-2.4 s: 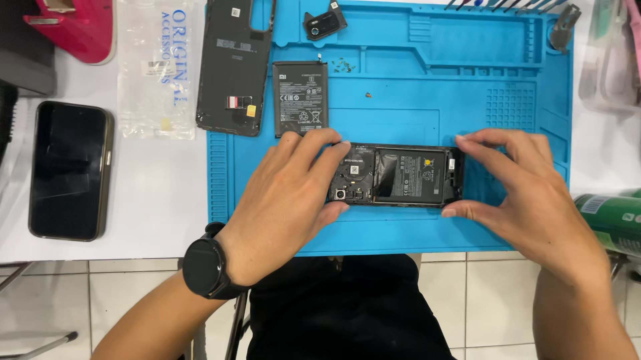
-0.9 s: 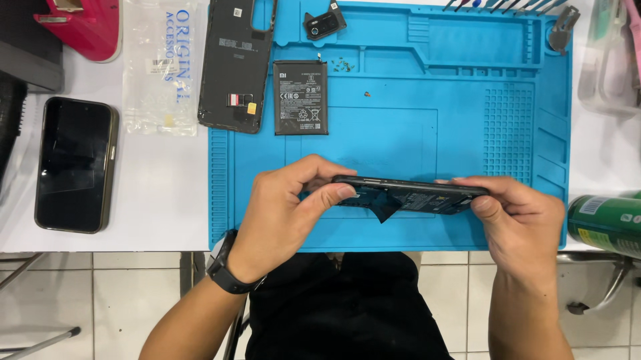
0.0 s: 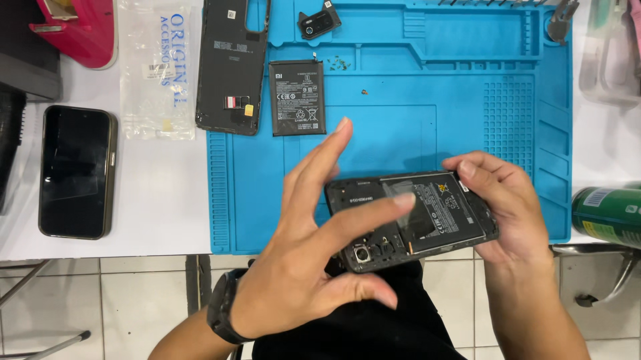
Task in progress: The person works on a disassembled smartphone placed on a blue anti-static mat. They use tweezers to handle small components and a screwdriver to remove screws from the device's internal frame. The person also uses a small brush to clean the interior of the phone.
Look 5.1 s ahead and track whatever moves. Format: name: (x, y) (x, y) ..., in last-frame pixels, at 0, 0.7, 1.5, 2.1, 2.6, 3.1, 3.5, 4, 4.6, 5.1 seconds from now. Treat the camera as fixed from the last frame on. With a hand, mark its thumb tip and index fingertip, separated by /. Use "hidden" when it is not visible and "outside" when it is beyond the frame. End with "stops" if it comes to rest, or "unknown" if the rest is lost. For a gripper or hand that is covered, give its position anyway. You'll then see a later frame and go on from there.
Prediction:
opened black smartphone: (412, 220) (397, 208) (396, 207) (403, 205) (401, 203) (394, 200) (394, 200) (393, 201) (396, 206) (418, 212)
left hand: (394, 299)/(402, 205) (362, 219)/(366, 199) (345, 212)/(361, 200) (365, 208)/(369, 201) (385, 207)/(382, 199) (383, 203)/(383, 200) (390, 202)/(384, 194) (384, 203)/(377, 196) (385, 204)/(386, 207) (401, 213)/(408, 210)
right hand: (460, 163)/(449, 166) (444, 222)/(434, 195) (443, 216)/(438, 192) (428, 214)/(420, 195) (416, 213)/(411, 194) (405, 214)/(407, 197) (404, 208)/(404, 201) (417, 216)/(429, 196) (419, 227)/(432, 187) (427, 226)/(436, 203)

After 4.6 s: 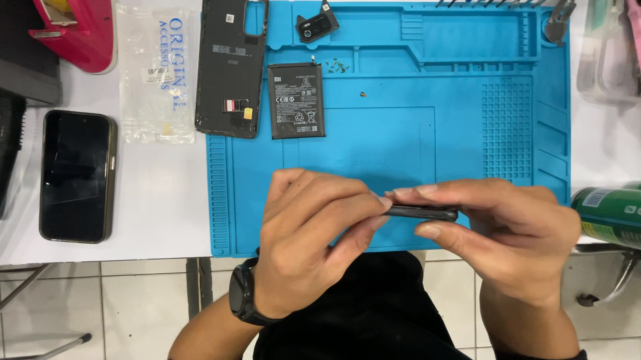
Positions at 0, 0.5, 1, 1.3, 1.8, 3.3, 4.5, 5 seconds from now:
opened black smartphone: (393, 210) (415, 216) (392, 209) (398, 214) (387, 216) (366, 197) (373, 194) (382, 207)
left hand: (382, 208)/(383, 211) (398, 217)/(404, 214) (352, 215)/(345, 200) (376, 228)/(372, 202) (374, 232)/(377, 201) (355, 201)/(355, 191) (354, 198)/(356, 195) (369, 207)/(368, 207)
right hand: (417, 230)/(429, 190) (424, 229)/(433, 206) (418, 224)/(438, 197) (420, 219)/(439, 196) (402, 221)/(422, 187) (369, 201)/(375, 199) (385, 206)/(389, 181) (382, 217)/(388, 197)

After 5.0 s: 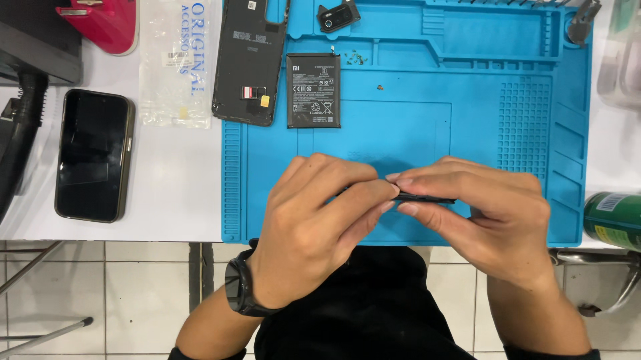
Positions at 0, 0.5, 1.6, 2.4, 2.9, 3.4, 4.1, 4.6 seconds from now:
opened black smartphone: (401, 197) (393, 201) (362, 201) (355, 190) (390, 206) (414, 189) (409, 166) (410, 171)
left hand: (389, 196)/(387, 195) (377, 200)/(376, 200) (334, 219)/(340, 194) (284, 180)/(269, 145) (317, 204)/(333, 195) (352, 194)/(367, 187) (367, 192)/(373, 157) (349, 198)/(376, 160)
right hand: (399, 208)/(406, 188) (422, 211)/(427, 194) (387, 215)/(392, 184) (391, 229)/(378, 179) (421, 228)/(399, 180) (441, 204)/(436, 178) (451, 174)/(443, 157) (435, 212)/(440, 169)

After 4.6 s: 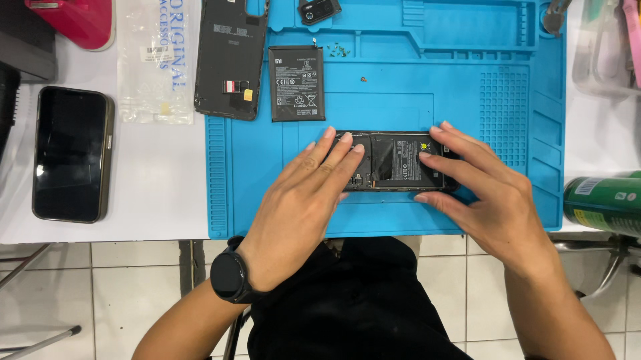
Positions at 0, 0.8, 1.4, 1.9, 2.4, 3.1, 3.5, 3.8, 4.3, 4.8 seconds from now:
metal tweezers: hidden hidden hidden hidden hidden hidden (438, 64) (429, 49) (422, 50) (391, 220)
tiny copper-coloured component: (363, 79) (363, 79) (363, 79) (363, 79) (363, 79) (363, 79) (363, 79) (363, 79) (361, 81) (354, 129)
left hand: (335, 188)/(359, 149) (337, 190)/(354, 156) (341, 193)/(353, 158) (344, 193)/(352, 155) (344, 193)/(352, 155) (338, 189)/(345, 152) (336, 189)/(343, 154) (335, 189)/(342, 154) (334, 189)/(341, 154) (315, 179)/(320, 156)
right hand: (419, 199)/(423, 156) (415, 157)/(420, 154) outside unknown

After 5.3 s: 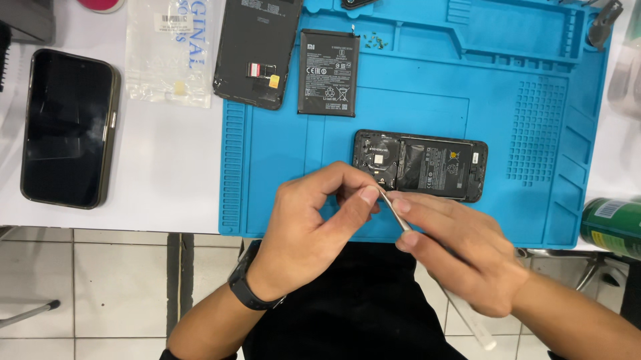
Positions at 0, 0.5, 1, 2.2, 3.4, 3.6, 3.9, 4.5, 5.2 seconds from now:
metal tweezers: (436, 268) (494, 198) (494, 202) (482, 199) (484, 195) (484, 194) (484, 194) (490, 193) (511, 188)
tiny copper-coloured component: (379, 186) (397, 203) (394, 204) (396, 185) (396, 189) (396, 189) (395, 189) (397, 187) hidden
left hand: (373, 192)/(380, 199) (387, 204)/(393, 206) (387, 207)/(388, 208) (370, 182)/(390, 179) (390, 187)/(398, 185) (397, 191)/(397, 184) (396, 190)/(398, 185) (395, 192)/(398, 185) (380, 188)/(395, 187)
right hand: (421, 249)/(407, 232) (468, 205)/(464, 192) (464, 206)/(463, 193) (443, 184)/(447, 190) (440, 186)/(448, 184) (441, 185)/(448, 185) (439, 184)/(446, 184) (449, 181)/(455, 183) (477, 175)/(475, 169)

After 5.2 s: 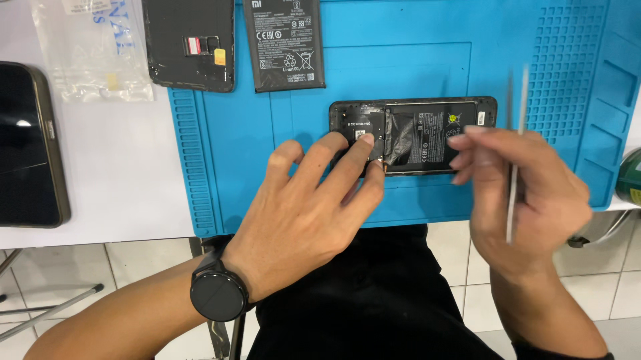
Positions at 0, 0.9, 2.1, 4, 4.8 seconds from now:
metal tweezers: (516, 155) (548, 109) (556, 38) (504, 74) hidden
left hand: (353, 174)/(371, 170) (347, 175)/(367, 167) (338, 175)/(337, 150) (327, 174)/(322, 145) (326, 172)/(318, 146)
right hand: (473, 142)/(471, 135) (488, 115)/(522, 106) (525, 59)/(577, 94) outside outside

